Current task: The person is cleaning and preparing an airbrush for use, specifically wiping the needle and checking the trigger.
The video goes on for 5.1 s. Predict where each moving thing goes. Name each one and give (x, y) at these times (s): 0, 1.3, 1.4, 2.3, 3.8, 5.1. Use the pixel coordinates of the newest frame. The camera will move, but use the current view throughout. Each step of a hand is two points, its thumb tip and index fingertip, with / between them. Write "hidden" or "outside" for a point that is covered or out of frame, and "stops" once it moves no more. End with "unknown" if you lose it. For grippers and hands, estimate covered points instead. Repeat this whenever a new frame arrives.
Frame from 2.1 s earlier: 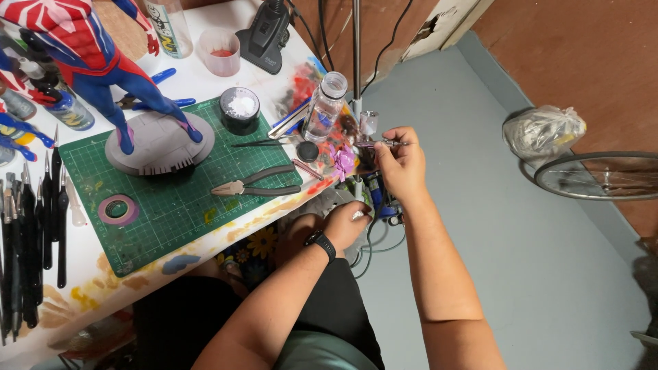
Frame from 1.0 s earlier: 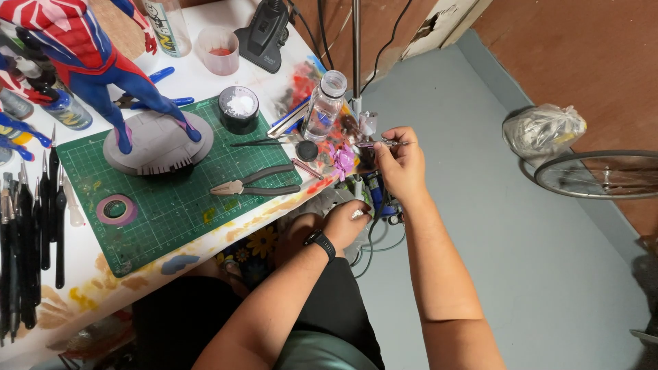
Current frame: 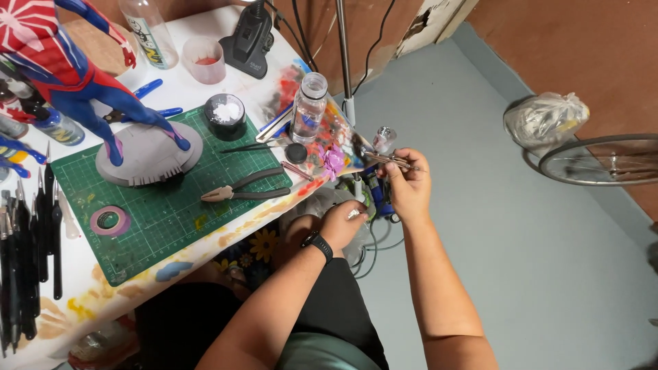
silver airbrush with paint cup: (389, 158) (423, 250) (424, 259) (416, 243) (393, 251) (388, 257)
crumpled white tissue: (353, 214) (349, 218) (351, 217) (367, 221) (398, 253) (388, 233)
left hand: (366, 216)/(364, 211) (364, 221)/(366, 213) (363, 221)/(366, 213) (367, 221)/(368, 201) (375, 255)/(394, 248) (377, 230)/(369, 232)
right hand: (390, 164)/(398, 154) (416, 248)/(429, 254) (415, 256)/(428, 262) (416, 250)/(412, 250) (400, 255)/(393, 259) (391, 257)/(384, 260)

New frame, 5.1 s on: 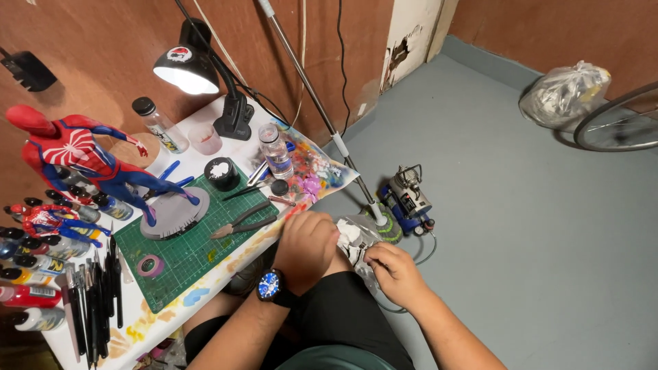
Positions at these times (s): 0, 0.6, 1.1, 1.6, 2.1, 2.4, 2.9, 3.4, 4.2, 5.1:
silver airbrush with paint cup: (370, 258) (369, 257) (373, 247) (382, 239) (384, 236) (385, 236) (385, 229) (389, 235) (386, 235) (382, 237)
crumpled white tissue: (347, 232) (346, 237) (357, 238) (368, 232) (370, 233) (371, 232) (370, 224) (374, 232) stops
left hand: (336, 231)/(331, 235) (334, 255)/(345, 252) (342, 247)/(356, 240) (339, 248)/(368, 224) (352, 237)/(362, 221) (352, 253)/(366, 229) (343, 207)/(376, 226) (371, 234)/(372, 230) (354, 252)/(369, 229) (351, 231)/(355, 237)
right hand: (373, 258)/(366, 262) (375, 259)/(367, 265) (384, 255)/(374, 260) (391, 250)/(381, 254) (391, 250)/(384, 255) (394, 249)/(385, 252) (393, 239)/(385, 244) (397, 248)/(388, 250) (395, 245)/(387, 248) (387, 249)/(382, 250)

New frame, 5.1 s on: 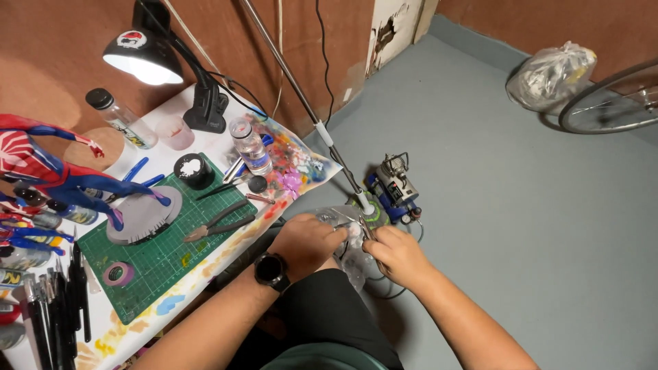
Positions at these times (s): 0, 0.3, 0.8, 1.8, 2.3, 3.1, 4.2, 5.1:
silver airbrush with paint cup: (367, 232) (368, 236) (404, 246) (385, 233) (365, 222) (366, 222) (393, 262) (379, 230)
crumpled white tissue: (354, 231) (352, 237) (346, 225) (342, 223) (345, 223) (346, 224) hidden hidden
left hand: (334, 229)/(339, 234) (344, 238)/(346, 237) (335, 230)/(340, 227) (334, 229)/(336, 227) (338, 228)/(340, 224) (338, 228)/(340, 224) (340, 244)/(341, 239) (200, 192)/(210, 189)
right hand: (372, 245)/(367, 246) (374, 244)/(370, 249) (397, 246)/(391, 255) (389, 239)/(389, 227) (367, 224)/(365, 216) (368, 225)/(366, 216) (389, 263)/(395, 254) (377, 240)/(366, 237)

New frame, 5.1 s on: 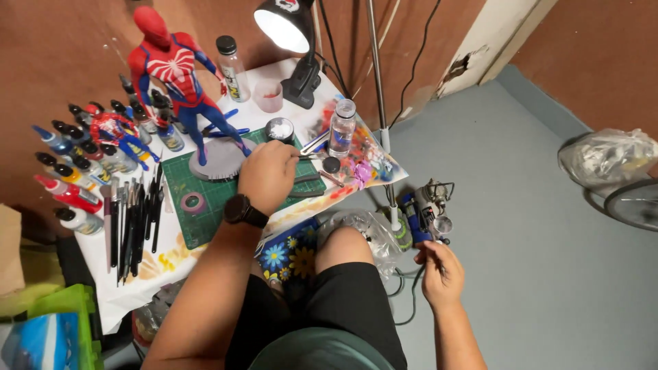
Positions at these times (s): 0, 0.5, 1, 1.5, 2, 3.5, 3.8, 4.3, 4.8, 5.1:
silver airbrush with paint cup: (438, 243) (448, 243) (434, 246) (437, 249) (426, 250) (422, 255) (420, 253) stops
clear plastic pipette: (168, 200) hidden hidden hidden (256, 173) (337, 103) (338, 103) (332, 94) hidden hidden
left hand: (292, 156)/(297, 157) (310, 202)/(313, 200) (172, 208)/(160, 219) (149, 214)/(147, 227) (247, 184)/(247, 172) (322, 101)/(329, 108) (316, 100)/(328, 107) (313, 87)/(325, 86) (345, 101)/(366, 94) (418, 178)/(416, 186)
right hand: (432, 251)/(423, 246) (445, 256)/(438, 251) (428, 254)/(424, 248) (432, 260)/(427, 252) (422, 256)/(420, 247) (422, 264)/(422, 252) (419, 262)/(419, 251) (415, 259)/(411, 252) (416, 256)/(410, 256) (415, 253)/(409, 254)

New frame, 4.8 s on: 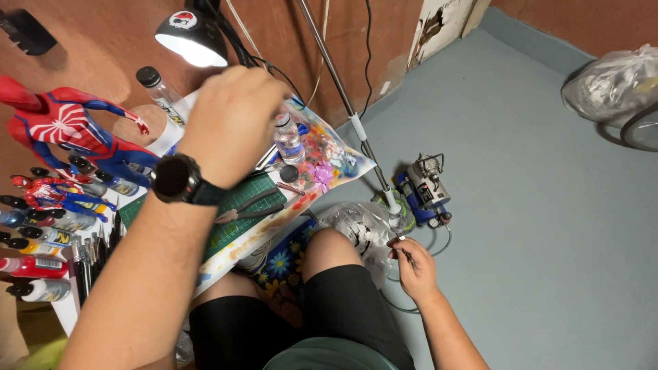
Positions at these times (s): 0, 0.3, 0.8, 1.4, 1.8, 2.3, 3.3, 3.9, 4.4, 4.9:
silver airbrush with paint cup: (401, 244) (396, 244) (398, 253) (400, 257) (397, 246) (407, 240) (395, 178) (372, 146) stops
clear plastic pipette: hidden hidden hidden hidden hidden (305, 222) (133, 279) stops
left hand: (261, 113)/(282, 100) (358, 180)/(358, 189) (387, 227)/(378, 236) (391, 225)/(379, 236) (380, 221)/(369, 230) (298, 227)/(300, 223) (157, 303)/(159, 297) (264, 321)/(263, 317) stops
right hand: (400, 248)/(393, 250) (395, 246)/(389, 249) (391, 252)/(386, 253) (393, 255)/(387, 257) (392, 253)/(387, 256) (404, 248)/(401, 245) (401, 187)/(401, 175) (375, 149)/(374, 141) stops

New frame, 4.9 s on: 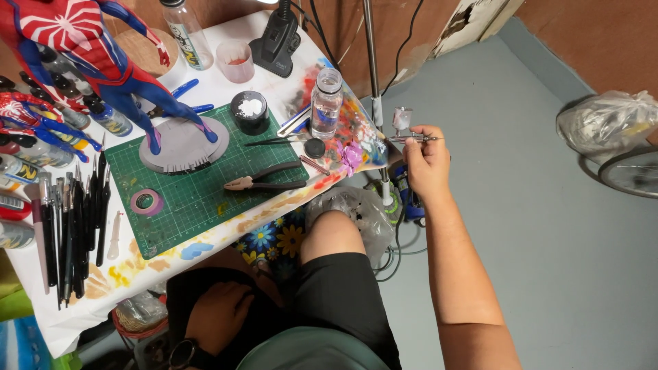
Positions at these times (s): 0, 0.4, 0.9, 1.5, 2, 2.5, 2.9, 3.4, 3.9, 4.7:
silver airbrush with paint cup: (408, 137) (409, 139) (410, 140) (412, 144) stops
right hand: (410, 140)/(413, 133) (412, 143)/(415, 134) (413, 146)/(418, 134) (415, 149)/(421, 140) stops

